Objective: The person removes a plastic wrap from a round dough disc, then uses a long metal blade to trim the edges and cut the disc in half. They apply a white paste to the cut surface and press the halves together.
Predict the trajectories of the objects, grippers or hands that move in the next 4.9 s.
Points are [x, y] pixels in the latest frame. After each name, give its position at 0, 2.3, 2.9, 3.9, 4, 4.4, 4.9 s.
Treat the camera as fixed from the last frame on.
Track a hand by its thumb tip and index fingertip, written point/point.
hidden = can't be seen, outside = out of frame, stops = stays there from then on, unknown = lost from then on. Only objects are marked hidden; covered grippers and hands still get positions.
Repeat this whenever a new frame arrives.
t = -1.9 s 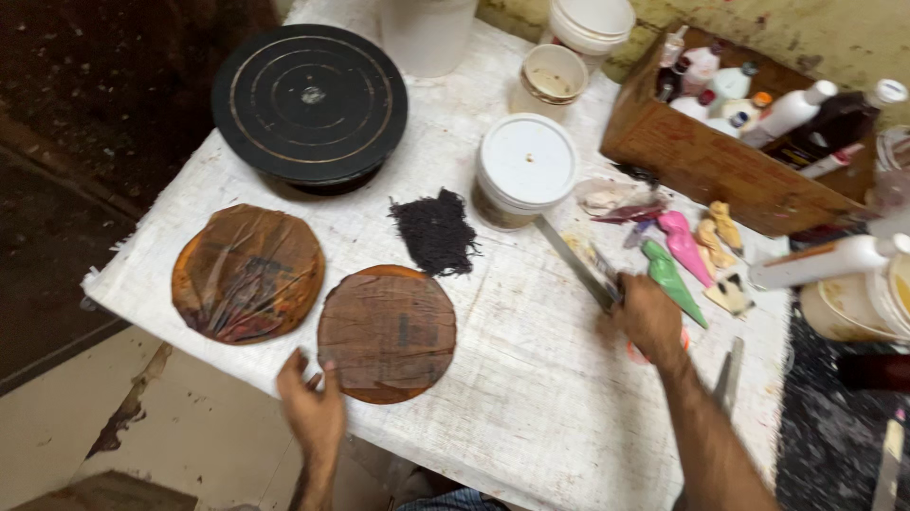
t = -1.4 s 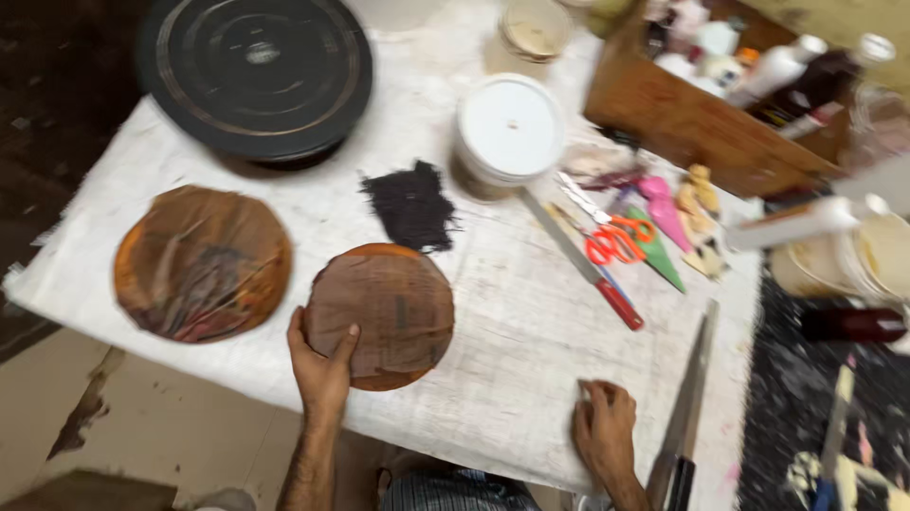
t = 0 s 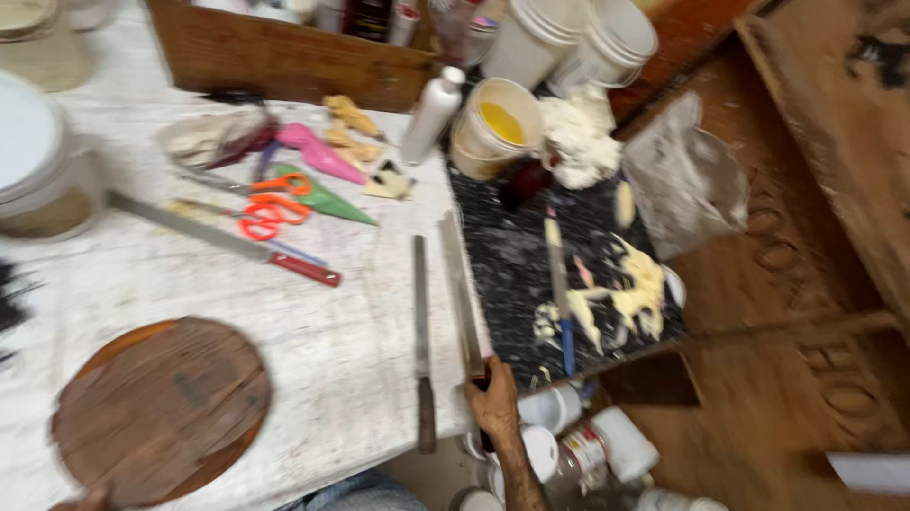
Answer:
brown round cake: [162, 412] [311, 348] [251, 379] [283, 348] [290, 349] [310, 349] [299, 379]
brown printed paper liner: [159, 412] [313, 349] [255, 379] [301, 347] [303, 354] [321, 347] [312, 375]
left hand: [165, 444]/[151, 470] [406, 393]/[382, 384] [227, 378]/[173, 367] [301, 376]/[249, 328] [313, 381]/[270, 334] [327, 386]/[291, 336] [265, 338]/[291, 322]
right hand: [468, 383]/[483, 362] [646, 116]/[648, 105] [407, 383]/[395, 361] [326, 344]/[322, 333] [325, 340]/[317, 321] [341, 339]/[342, 330] [344, 391]/[334, 338]

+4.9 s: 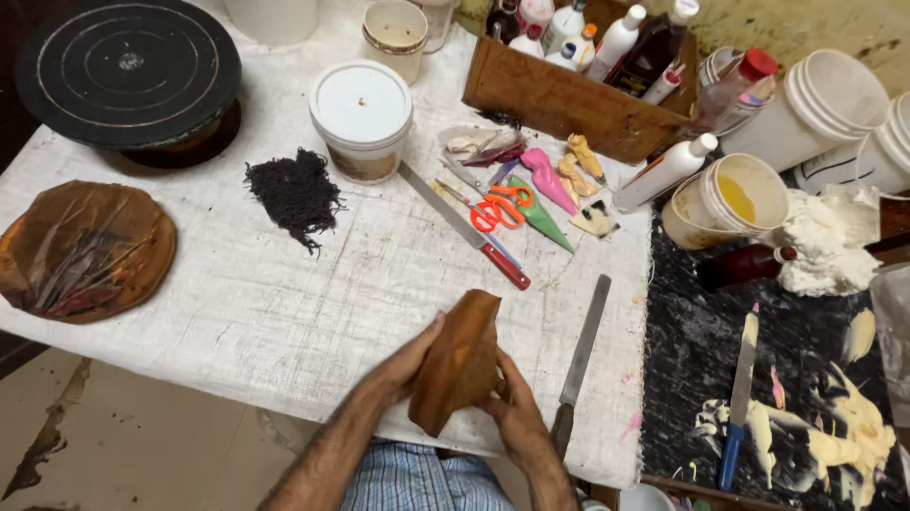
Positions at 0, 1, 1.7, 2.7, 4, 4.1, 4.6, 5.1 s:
brown round cake: [455, 362] [480, 344] [486, 343] [490, 339] [480, 340] [477, 339] [429, 323] [417, 341]
brown printed paper liner: [466, 365] [491, 344] [497, 341] [510, 321] [504, 350] [502, 349] [519, 361] [585, 348]
left hand: [445, 317]/[462, 314] [481, 351]/[479, 301] [483, 354]/[480, 302] [487, 361]/[483, 307] [473, 346]/[465, 299] [466, 341]/[462, 295] [427, 343]/[397, 290] [410, 360]/[387, 315]
right hand: [480, 393]/[490, 345] [502, 346]/[502, 326] [504, 349]/[506, 333] [500, 353]/[509, 348] [524, 363]/[523, 365] [526, 362]/[528, 361] [580, 366]/[592, 365] [552, 347]/[554, 340]

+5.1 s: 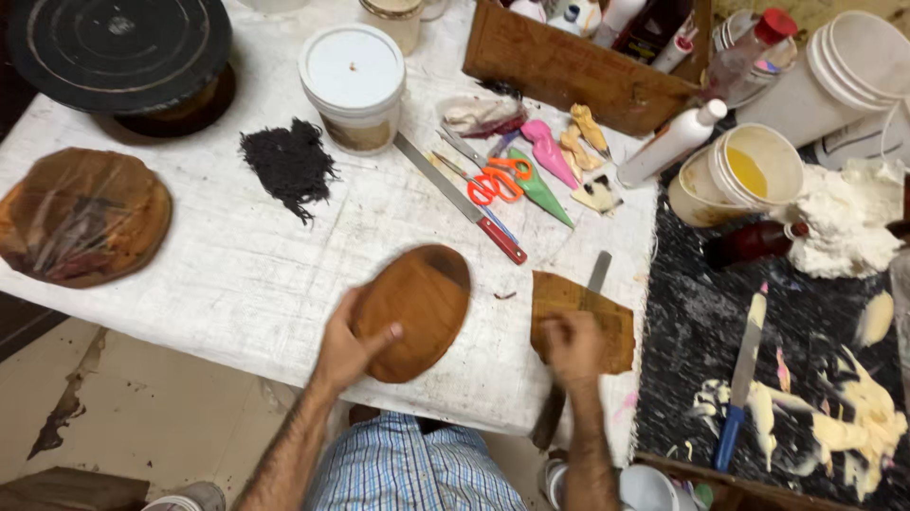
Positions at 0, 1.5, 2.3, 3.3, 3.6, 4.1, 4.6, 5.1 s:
brown round cake: [411, 312] [441, 326] [460, 317] [425, 327] [327, 333] [185, 248] [118, 229] [118, 229]
golden round cake: [82, 217] [82, 217] [82, 217] [82, 217] [82, 217] [82, 217] [80, 266] [58, 263]
brown printed paper liner: [583, 322] [578, 319] [578, 319] [591, 324] [604, 304] [521, 312] [384, 336] [341, 321]
wrinkled brown paper liner: [82, 217] [82, 217] [82, 217] [82, 217] [82, 217] [82, 217] [80, 261] [60, 258]
left hand: [403, 331]/[382, 286] [436, 376]/[431, 312] [456, 370]/[445, 312] [375, 357]/[346, 331] [300, 348]/[289, 338] [251, 306]/[234, 300] [91, 293]/[10, 305] [62, 292]/[46, 279]
right hand: [550, 321]/[552, 314] [524, 318]/[518, 317] [487, 335]/[491, 305] [553, 329]/[584, 298] [601, 312]/[612, 305] [528, 319]/[522, 310] [400, 333]/[399, 308] [354, 318]/[353, 294]

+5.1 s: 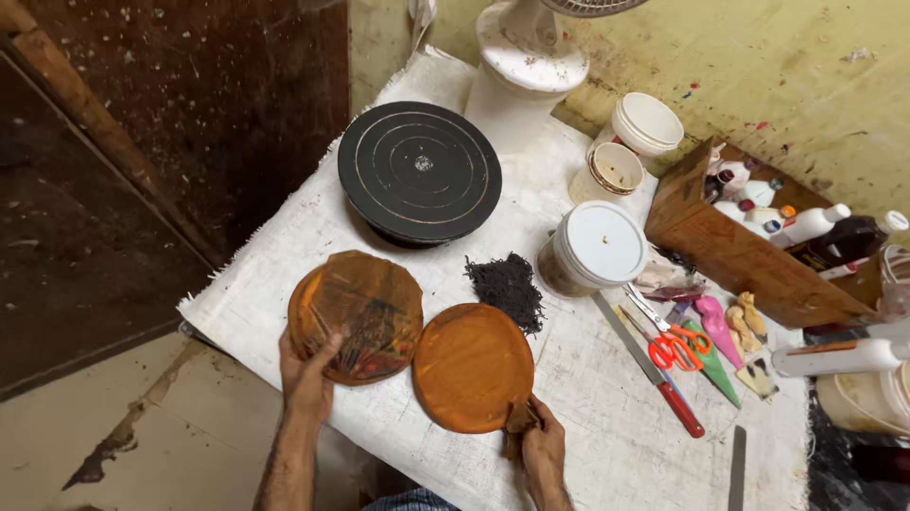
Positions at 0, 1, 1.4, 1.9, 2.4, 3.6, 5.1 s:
golden round cake: [355, 318] [617, 463] [630, 464] [631, 447] [685, 468] [609, 436] hidden
brown printed paper liner: [520, 424] [703, 488] [699, 502] outside hidden hidden hidden
wrinkled brown paper liner: [361, 317] [616, 469] [630, 485] [636, 453] [686, 480] [689, 509] outside
left hand: [332, 335]/[309, 314] [570, 461]/[569, 397] [575, 475]/[573, 403] [586, 420]/[578, 384] [642, 469]/[623, 415] [557, 417]/[532, 382] unknown
right hand: [532, 424]/[524, 397] [673, 464]/[681, 441] [666, 469]/[666, 460] [673, 501]/[677, 479] [660, 502]/[670, 483] [576, 509]/[588, 471] outside

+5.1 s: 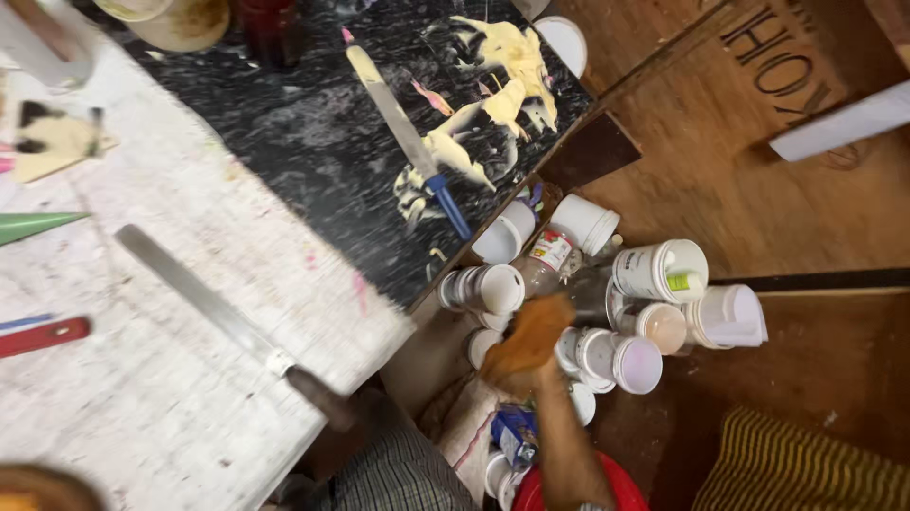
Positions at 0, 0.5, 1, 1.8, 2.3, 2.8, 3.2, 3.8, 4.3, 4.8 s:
long knife with brown handle: [235, 324] [235, 324] [195, 335] outside outside [129, 428] [40, 464] outside [108, 473] outside
red-handled knife: [28, 339] [28, 339] [28, 339] [28, 339] outside outside stops
green piping bag: [31, 224] [31, 224] [31, 224] [31, 224] outside outside stops
right hand: [522, 272]/[529, 264] [568, 175]/[581, 173] [271, 402]/[242, 359] [46, 346]/[33, 341] [4, 253]/[1, 253] [194, 467]/[166, 421] [71, 479]/[42, 463] outside outside/[170, 477] outside

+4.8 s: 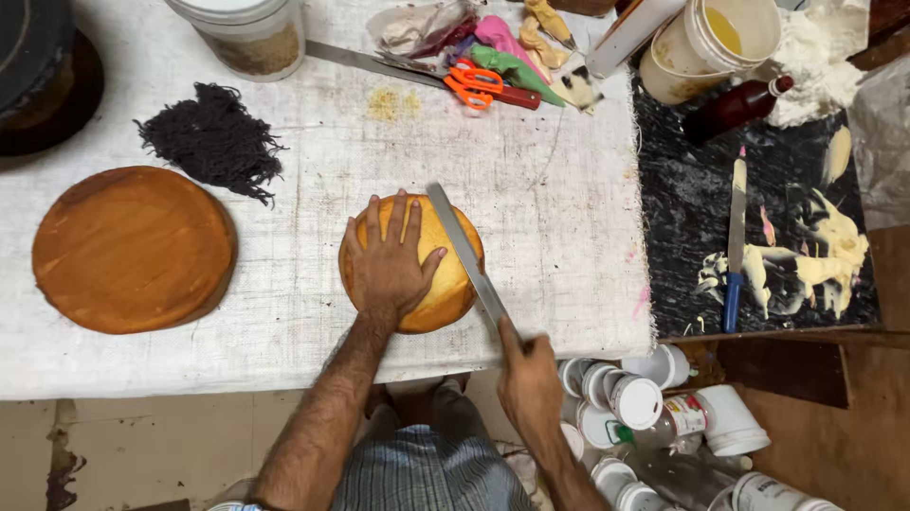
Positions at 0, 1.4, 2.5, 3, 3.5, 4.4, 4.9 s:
golden round cake: [411, 263] [437, 269] [429, 265] [424, 266] [424, 265] [428, 271] [433, 283]
long knife with brown handle: [481, 281] [488, 257] [534, 247] [513, 204] [513, 204] [533, 246] [512, 290]
curved strip of cake crust: hidden hidden [518, 264] [494, 252] [515, 271] [517, 259] [517, 259]
left hand: [444, 250]/[414, 203] [454, 257]/[419, 211] [452, 255]/[416, 211] [453, 263]/[425, 213] [452, 261]/[426, 213] [525, 325]/[504, 264] [454, 275]/[427, 235]
right hand: [513, 357]/[502, 313] [509, 327]/[505, 298] [537, 290]/[539, 271] [482, 235]/[483, 233] [511, 237]/[508, 243] [542, 331]/[557, 295] [541, 374]/[543, 340]

